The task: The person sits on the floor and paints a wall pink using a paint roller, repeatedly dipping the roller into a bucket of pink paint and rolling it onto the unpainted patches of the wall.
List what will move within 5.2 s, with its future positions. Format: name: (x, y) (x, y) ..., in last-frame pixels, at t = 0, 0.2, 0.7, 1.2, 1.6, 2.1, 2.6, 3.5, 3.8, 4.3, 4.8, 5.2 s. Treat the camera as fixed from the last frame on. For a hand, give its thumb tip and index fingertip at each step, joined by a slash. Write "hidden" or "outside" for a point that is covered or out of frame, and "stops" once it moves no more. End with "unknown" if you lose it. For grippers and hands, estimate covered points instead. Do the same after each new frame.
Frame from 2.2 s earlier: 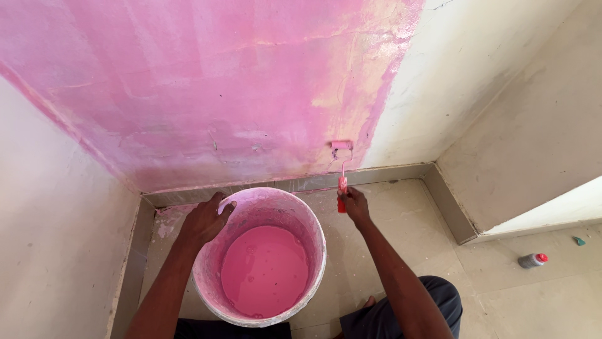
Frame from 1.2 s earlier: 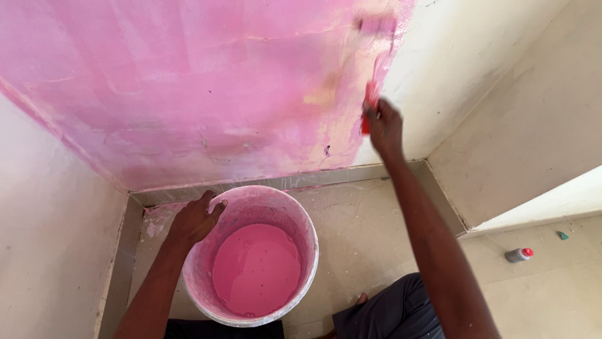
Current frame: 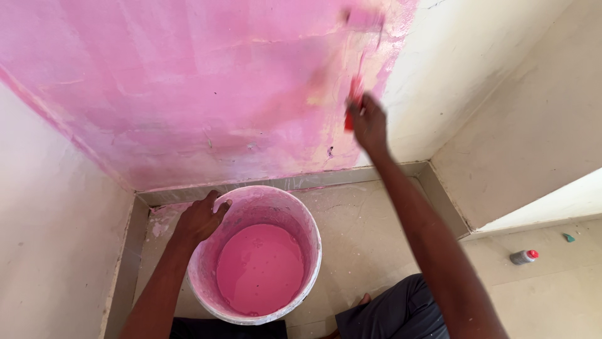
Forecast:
small paint roller with red handle: (359, 68) (339, 125) (349, 75) (339, 90) (326, 163) (318, 85) (354, 148) (344, 99) (335, 172) (377, 83) (336, 169) (354, 128)
right hand: (349, 100)/(349, 107) (331, 151)/(335, 156) (340, 108)/(344, 114) (331, 121)/(337, 128) (321, 183)/(329, 190) (324, 120)/(336, 113) (358, 175)/(367, 170) (337, 130)/(337, 135) (334, 190)/(336, 197) (367, 113)/(360, 112) (337, 186)/(337, 195) (356, 154)/(355, 161)

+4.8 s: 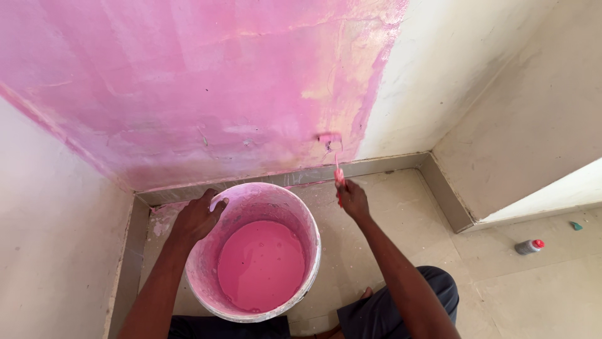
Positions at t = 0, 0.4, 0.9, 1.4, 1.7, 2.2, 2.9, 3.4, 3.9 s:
small paint roller with red handle: (337, 163) (353, 121) (380, 15) (347, 169) (353, 154) (370, 119) (399, 60) (365, 158) (356, 179)
right hand: (337, 180)/(338, 189) (355, 147)/(354, 154) (373, 41)/(377, 55) (342, 182)/(342, 189) (349, 169)/(346, 174) unknown

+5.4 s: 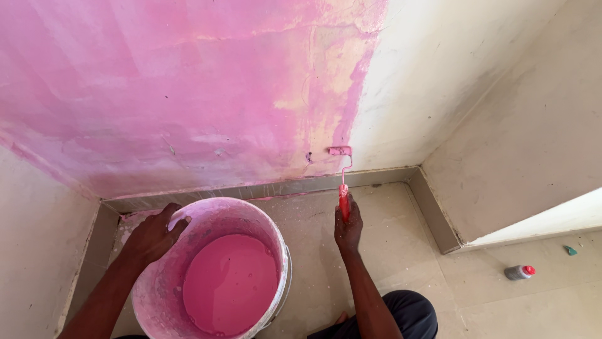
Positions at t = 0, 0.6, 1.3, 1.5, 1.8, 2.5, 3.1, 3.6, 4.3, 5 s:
small paint roller with red handle: (343, 178) (352, 126) (341, 166) (342, 147) (334, 86) (350, 135) (356, 86) (353, 124) (345, 191) (312, 259)
white bucket of pink paint: (213, 271) (213, 273) (266, 261) (281, 261) (289, 257) (298, 244) (309, 246) (307, 253) (315, 254) (319, 254)
left hand: (188, 219)/(178, 207) (185, 213)/(183, 207) (267, 191)/(267, 188) (290, 190)/(283, 193) (296, 186)/(284, 189) (304, 177)/(286, 183) (297, 178)/(280, 189) (287, 186)/(270, 197) (295, 187)/(276, 196) (298, 187)/(279, 195)
right hand: (340, 206)/(351, 193) (350, 163)/(363, 144) (342, 197)/(351, 180) (345, 181)/(355, 162) (341, 136)/(352, 110) (351, 167)/(362, 147) (356, 130)/(372, 105) (357, 160)/(369, 134) (370, 216)/(366, 193) (327, 259)/(325, 251)

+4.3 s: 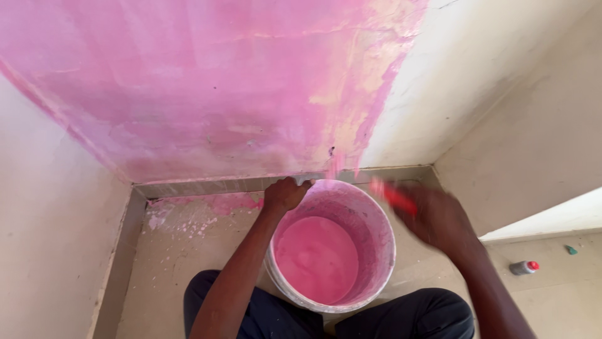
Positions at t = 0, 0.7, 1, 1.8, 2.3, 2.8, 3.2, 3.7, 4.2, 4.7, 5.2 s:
small paint roller with red handle: (367, 184) (328, 249) (357, 231) (366, 231) (361, 234) (384, 173) (387, 108) outside (399, 81) (367, 132) (386, 65)
right hand: (391, 207)/(387, 186) (343, 249)/(341, 242) (387, 257)/(375, 234) (393, 272)/(389, 251) (388, 274)/(383, 251) (399, 215)/(402, 196) (387, 144)/(401, 128) outside unknown

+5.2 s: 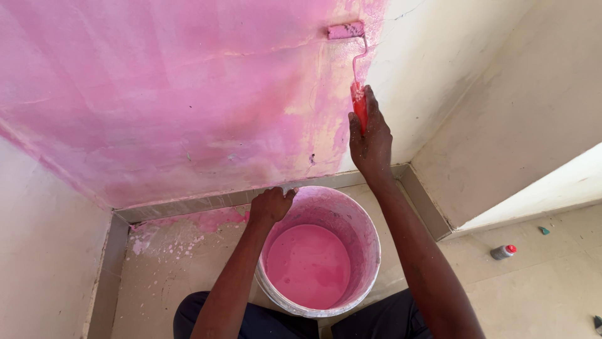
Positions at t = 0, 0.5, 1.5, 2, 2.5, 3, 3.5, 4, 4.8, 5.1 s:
small paint roller with red handle: (355, 73) (331, 145) (314, 118) (311, 145) (314, 133) (328, 105) (326, 147) (329, 145) (348, 91) (340, 112)
right hand: (354, 116)/(369, 91) (333, 172)/(343, 151) (317, 156)/(328, 132) (315, 174)/(324, 152) (316, 165)/(327, 142) (326, 139)/(340, 117) (329, 172)/(339, 152) (335, 163)/(336, 150) (358, 91)/(357, 88) (346, 114)/(345, 110)

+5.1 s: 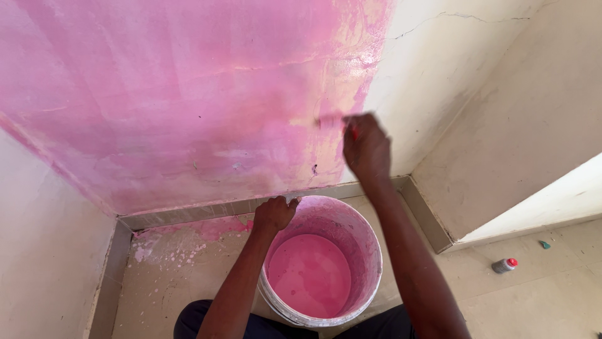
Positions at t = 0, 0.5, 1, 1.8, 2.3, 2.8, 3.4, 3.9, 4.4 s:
small paint roller with red handle: (342, 124) (354, 125) (346, 120) (363, 68) (343, 127) (362, 56) (348, 118) (369, 74) (345, 156)
left hand: (297, 198)/(282, 210) (297, 198)/(282, 210) (297, 197)/(282, 210) (298, 197)/(282, 210) (299, 198)/(283, 212) (298, 198)/(282, 210) (297, 198)/(282, 211) (296, 198)/(281, 209) (304, 197)/(290, 192)
right hand: (348, 126)/(347, 122) (360, 129)/(359, 122) (343, 152)/(353, 131) (357, 110)/(372, 80) (343, 159)/(352, 136) (356, 97)/(371, 66) (347, 153)/(356, 129) (363, 116)/(377, 88) (345, 187)/(362, 163)

